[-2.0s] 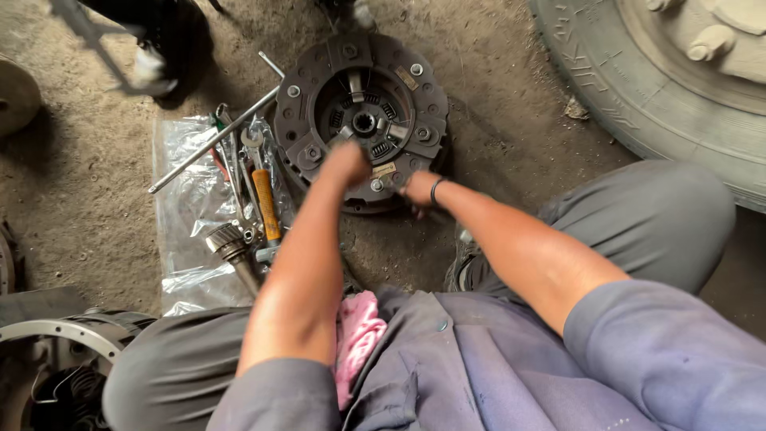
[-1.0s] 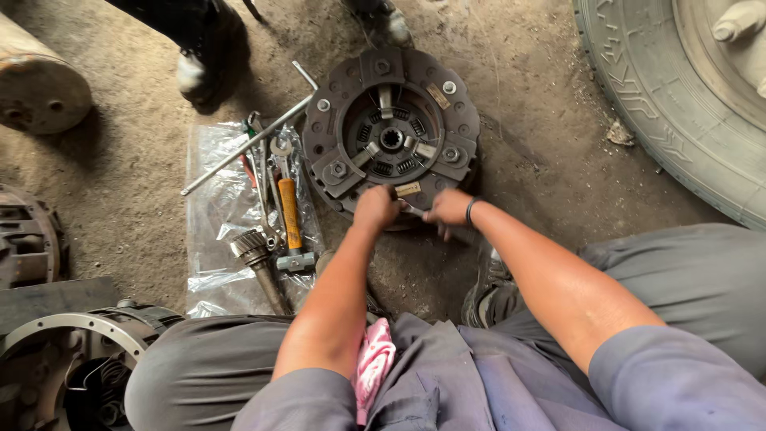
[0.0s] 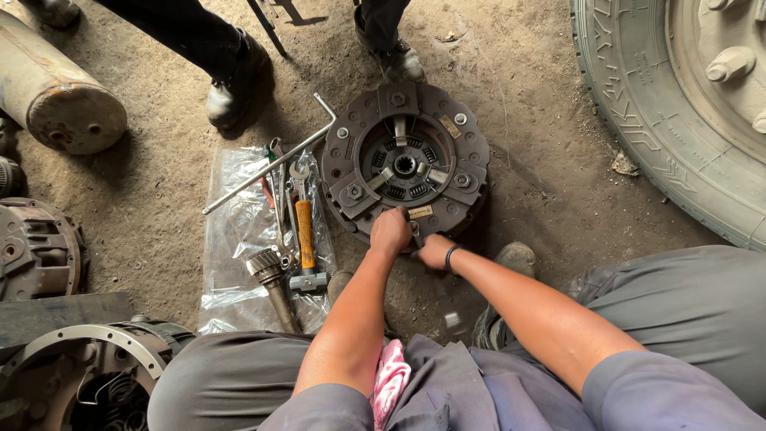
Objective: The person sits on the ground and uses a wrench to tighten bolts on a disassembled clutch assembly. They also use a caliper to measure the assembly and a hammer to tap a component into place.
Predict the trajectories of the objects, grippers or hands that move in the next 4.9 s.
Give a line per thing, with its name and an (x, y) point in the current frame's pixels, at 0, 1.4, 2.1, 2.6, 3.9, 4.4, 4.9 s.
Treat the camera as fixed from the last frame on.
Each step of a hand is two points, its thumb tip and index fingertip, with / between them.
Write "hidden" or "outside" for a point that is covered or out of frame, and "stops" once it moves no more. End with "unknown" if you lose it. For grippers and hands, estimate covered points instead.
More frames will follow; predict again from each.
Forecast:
steel ring wrench: (431, 268) (440, 269) (462, 246) (442, 273) (457, 262) (444, 273) (454, 263)
right hand: (416, 254)/(423, 256) (424, 254)/(432, 252) (434, 244)/(439, 240) (423, 259)/(431, 253) (433, 252)/(438, 250) (425, 257)/(434, 256) (427, 253)/(433, 252)

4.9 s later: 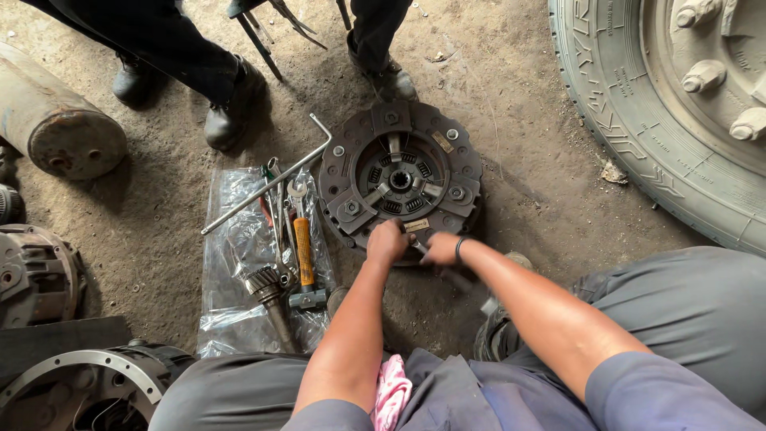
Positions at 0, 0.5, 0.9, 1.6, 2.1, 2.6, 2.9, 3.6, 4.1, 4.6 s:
steel ring wrench: (449, 271) (465, 230) (443, 272) (457, 252) (436, 281) (477, 227) (465, 235) stops
right hand: (422, 261)/(428, 260) (429, 239)/(434, 237) (419, 257)/(425, 255) (425, 251)/(432, 245) (417, 263)/(424, 258) (437, 211)/(443, 207) (435, 231)/(439, 226) stops

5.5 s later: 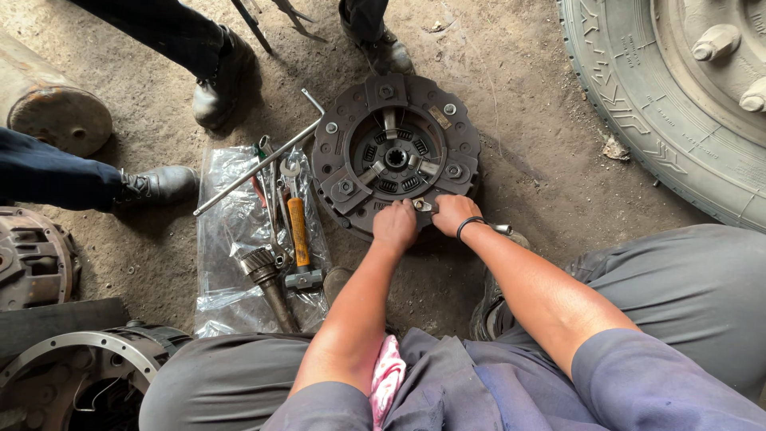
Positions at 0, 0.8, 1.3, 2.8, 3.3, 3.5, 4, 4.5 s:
left hand: (407, 214)/(405, 209) (413, 220)/(403, 209) (409, 217)/(405, 208) (406, 216)/(403, 208) (407, 218)/(402, 207) (411, 215)/(406, 202) (410, 196)/(408, 193) (421, 211)/(422, 206)
right hand: (436, 214)/(439, 210) (436, 214)/(437, 210) (436, 214)/(436, 209) (435, 211)/(437, 207) (441, 213)/(440, 208) (441, 209)/(439, 205) (425, 207)/(430, 202) (427, 213)/(422, 207)

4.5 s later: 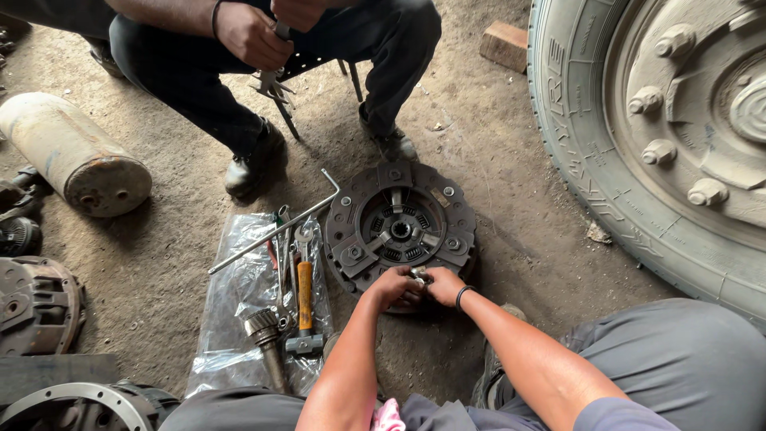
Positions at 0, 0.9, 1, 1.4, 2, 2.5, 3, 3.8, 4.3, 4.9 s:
steel ring wrench: (455, 293) (455, 290) (456, 290) (453, 289) (450, 288) (458, 293) (481, 262) (487, 272) (485, 307) (435, 337)
small dark bolt: (413, 274) (347, 256) (336, 261) (291, 280) (220, 311) (238, 297) stops
left hand: (420, 284)/(420, 279) (344, 247)/(345, 249) (333, 257)/(334, 260) (295, 308)/(298, 314) (249, 301)/(236, 306) (342, 259)/(331, 252) (351, 264)/(321, 266) (369, 270)/(330, 283) (355, 249)/(321, 245) (382, 247)/(366, 241)
right hand: (424, 287)/(420, 281) (424, 284)/(430, 281) (423, 284)/(429, 281) (423, 283)/(428, 280) (423, 287)/(429, 284) (432, 283)/(439, 282) (462, 253)/(476, 250) (465, 265)/(474, 242) (462, 293)/(464, 270) (417, 315)/(421, 308)

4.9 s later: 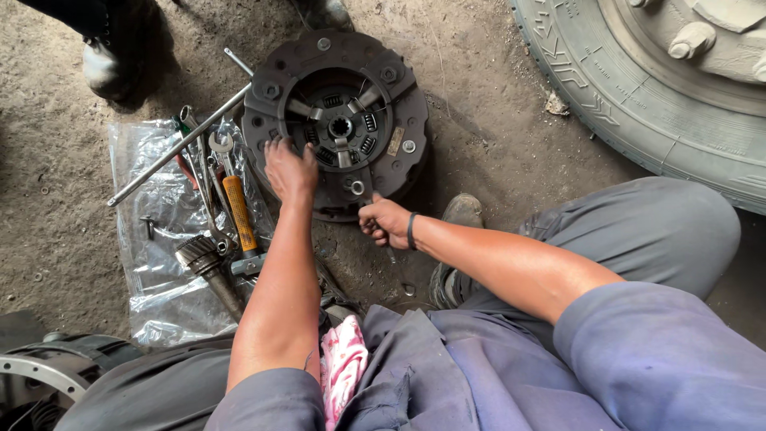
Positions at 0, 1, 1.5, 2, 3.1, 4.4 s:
steel ring wrench: (383, 238) (404, 210) (405, 219) (406, 216) (454, 130) (422, 211)
left hand: (309, 146)/(288, 140) (389, 194)/(393, 151) (385, 194)/(399, 154) (390, 194)/(402, 151) (383, 202)/(405, 156) (382, 206)/(402, 154)
right hand: (362, 219)/(366, 209) (399, 160)/(395, 181) (397, 171)/(394, 187) (400, 198)/(398, 221) (370, 272)/(374, 268) (401, 176)/(404, 185)

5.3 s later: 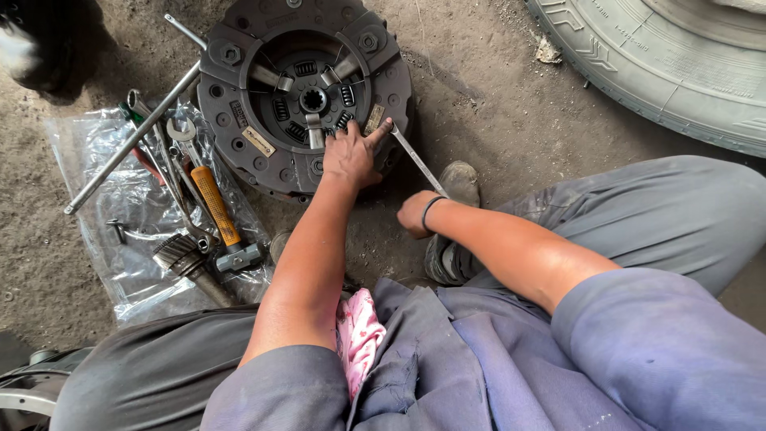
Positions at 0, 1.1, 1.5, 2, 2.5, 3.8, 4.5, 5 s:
steel ring wrench: (425, 171) (432, 165) (441, 156) (443, 149) (453, 123) (430, 173) (410, 174) (433, 158)
right hand: (416, 233)/(420, 227) (421, 228)/(421, 225) (429, 203)/(431, 196) (415, 194)/(425, 184) (417, 169)/(437, 165) (406, 138)/(412, 166) (397, 141)/(395, 157) (417, 147)/(420, 153)

